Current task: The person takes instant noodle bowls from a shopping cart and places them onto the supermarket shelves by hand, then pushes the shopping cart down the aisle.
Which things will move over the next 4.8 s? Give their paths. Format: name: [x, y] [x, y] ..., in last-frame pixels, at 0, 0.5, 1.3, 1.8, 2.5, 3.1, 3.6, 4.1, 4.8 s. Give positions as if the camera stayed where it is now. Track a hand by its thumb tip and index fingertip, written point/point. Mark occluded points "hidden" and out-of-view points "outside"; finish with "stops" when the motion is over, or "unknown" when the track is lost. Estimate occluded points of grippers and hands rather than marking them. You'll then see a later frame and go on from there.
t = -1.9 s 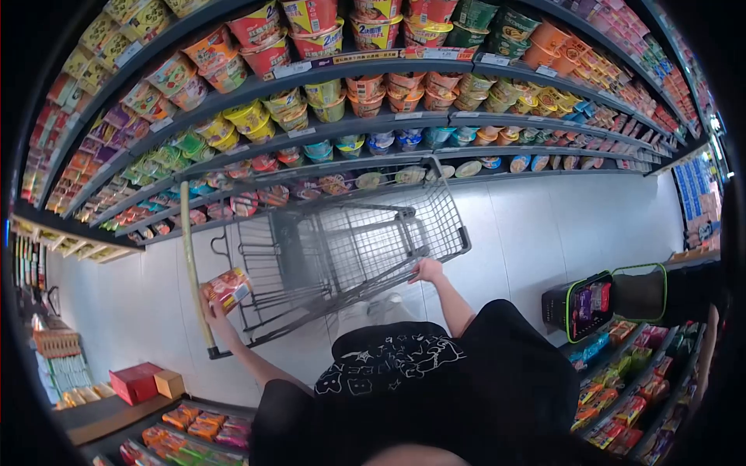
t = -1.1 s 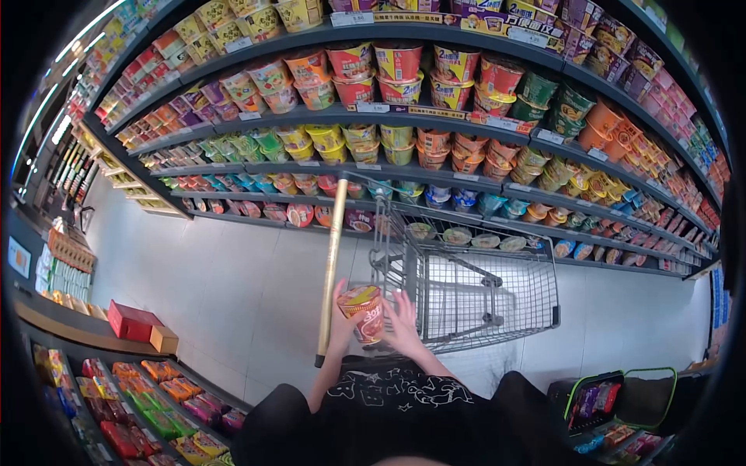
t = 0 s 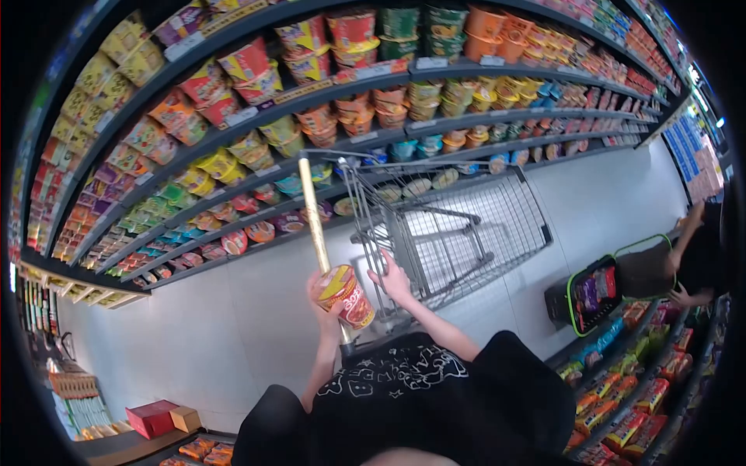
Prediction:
red instant noodle cup with yellow lid: [345, 296] [422, 257] [538, 198] [580, 181] [598, 156] [594, 94] hidden hidden hidden
wire shopping cart with yellow handle: [425, 239] [478, 212] [549, 177] [578, 171] [603, 151] [560, 172] [555, 173] [557, 180] [532, 201]
left hand: [337, 300]/[316, 273] [430, 258]/[395, 232] [549, 198]/[514, 181] [584, 185]/[566, 166] [612, 161]/[590, 145] [572, 213]/[564, 211] [573, 216]/[571, 222] [572, 220]/[569, 226] [555, 257]/[540, 260]
right hand: [369, 274]/[385, 249] [423, 242]/[434, 227] [516, 198]/[517, 189] [556, 187]/[551, 177] [605, 176]/[592, 152] [588, 96]/[595, 94] [586, 113]/[595, 110] [565, 203]/[554, 199] [503, 234]/[496, 219]

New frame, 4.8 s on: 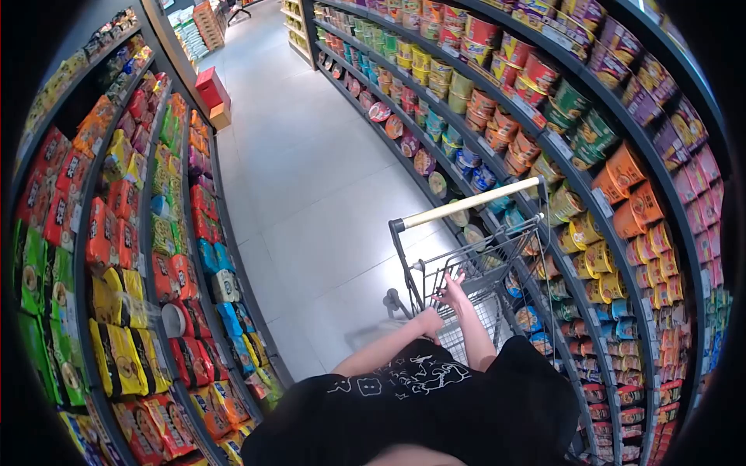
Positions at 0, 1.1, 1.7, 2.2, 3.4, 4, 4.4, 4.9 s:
wire shopping cart with yellow handle: [490, 297] [367, 159] [277, 82] [271, 62] [276, 33] [278, 22] [281, 15] [282, 10]
left hand: [436, 347]/[429, 329] [302, 158]/[304, 156] [260, 78]/[259, 77] [251, 65]/[250, 66] [251, 43]/[256, 44] [271, 25]/[278, 20] [274, 21]/[284, 14] [279, 19]/[291, 13]
right hand: [444, 271]/[460, 271] [334, 157]/[348, 154] [282, 61]/[292, 54] [273, 50]/[276, 49] [293, 27]/[299, 27] [287, 20]/[294, 21] [288, 15]/[292, 15] [288, 4]/[291, 5]

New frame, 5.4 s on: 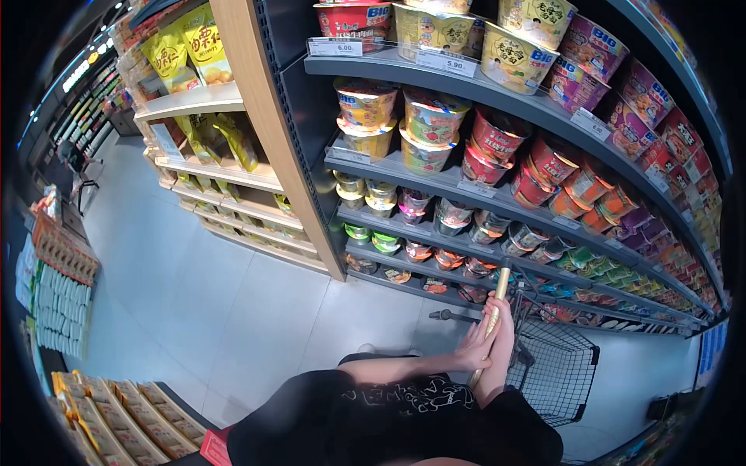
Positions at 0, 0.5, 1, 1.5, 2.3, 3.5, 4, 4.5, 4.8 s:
wire shopping cart with yellow handle: [543, 361] [565, 365] [578, 364] [584, 364] [577, 365] [576, 364] [584, 360] [591, 358] [599, 355]
left hand: [487, 358]/[498, 317] [512, 364]/[525, 344] [532, 366]/[539, 350] [538, 365]/[545, 351] [532, 367]/[538, 352] [533, 366]/[542, 351] [539, 366]/[549, 351] [547, 370]/[553, 355] [554, 371]/[562, 356]
right hand: [496, 304]/[494, 299] [520, 304]/[515, 296] [537, 308]/[530, 298] [547, 308]/[539, 296] [538, 307]/[529, 295] [539, 309]/[532, 297] [544, 309]/[537, 298] [552, 315]/[544, 305] [564, 316]/[556, 307]

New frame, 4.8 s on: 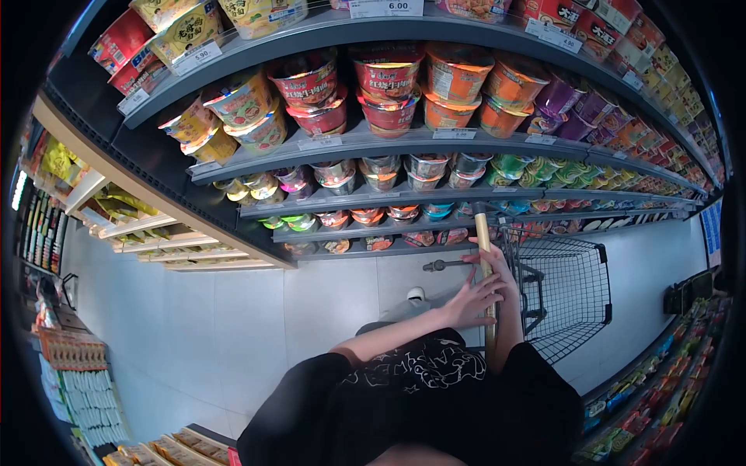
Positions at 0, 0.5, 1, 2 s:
wire shopping cart with yellow handle: [551, 289] [574, 267] [588, 255] [596, 252]
left hand: [493, 320]/[499, 299] [520, 301]/[529, 289] [538, 292]/[549, 277] [549, 284]/[565, 275]
right hand: [483, 250]/[473, 240] [509, 237]/[512, 228] [527, 223]/[525, 219] [547, 219]/[542, 218]

